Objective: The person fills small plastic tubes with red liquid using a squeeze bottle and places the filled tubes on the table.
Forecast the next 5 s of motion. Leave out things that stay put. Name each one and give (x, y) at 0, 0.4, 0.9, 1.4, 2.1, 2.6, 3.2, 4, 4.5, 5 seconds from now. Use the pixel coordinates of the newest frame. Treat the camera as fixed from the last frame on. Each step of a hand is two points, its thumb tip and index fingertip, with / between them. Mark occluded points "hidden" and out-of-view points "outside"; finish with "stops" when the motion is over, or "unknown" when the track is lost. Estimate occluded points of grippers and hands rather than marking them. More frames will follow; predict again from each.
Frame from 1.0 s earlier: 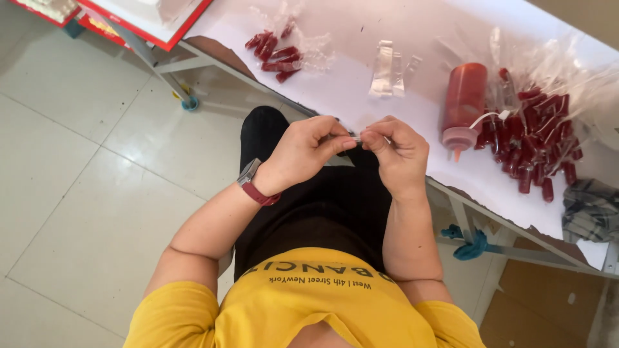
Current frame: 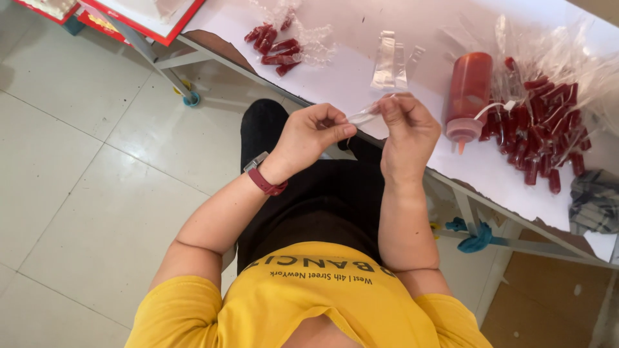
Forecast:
clear plastic tube: (362, 116) (359, 116) (373, 109) (383, 116) (364, 117) (342, 115) (367, 142) (350, 132) (354, 143) (355, 146)
red squeeze bottle: (469, 95) (469, 95) (469, 95) (469, 95) (469, 95) (469, 95) (469, 95) (459, 86) (492, 92) (490, 105)
left hand: (352, 129)/(347, 129) (352, 125)/(357, 129) (352, 121)/(357, 136) (339, 119)/(351, 140) (351, 147)/(356, 142) (349, 142)/(353, 131) (339, 177)/(354, 129) (349, 134)/(353, 130) (353, 148)/(350, 138) (358, 150)/(356, 137)
right hand: (382, 102)/(380, 102) (390, 100)/(379, 101) (407, 93)/(397, 89) (433, 93)/(429, 94) (380, 94)/(391, 92) (347, 119)/(358, 117) (436, 102)/(444, 110) (448, 89)/(472, 82) (513, 115)/(478, 80) (526, 128)/(496, 81)

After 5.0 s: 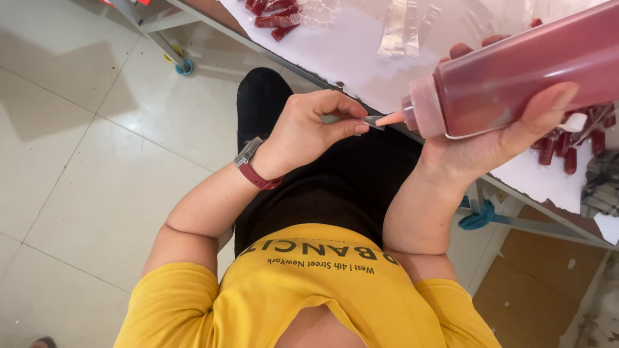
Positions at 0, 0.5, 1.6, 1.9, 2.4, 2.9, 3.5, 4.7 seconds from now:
clear plastic tube: (360, 124) (342, 124) (325, 148) (338, 149) (338, 139) (341, 136) (349, 125) (347, 116)
red squeeze bottle: (527, 75) (465, 50) (454, 47) (462, 52) (452, 47) (458, 43) (454, 44) (410, 43)
left hand: (363, 128)/(361, 113) (366, 122)/(360, 100) (362, 120)/(351, 68) (365, 130)/(372, 82) (361, 124)/(365, 81) (359, 126)/(366, 77) (361, 117)/(369, 75) (354, 108)/(362, 58)
right hand: (562, 104)/(527, 46) (458, 55)/(448, 29) (459, 49)/(428, 41) (461, 53)/(427, 49) (455, 47)/(433, 36) (457, 48)/(428, 37) (450, 45)/(436, 22) (414, 22)/outside

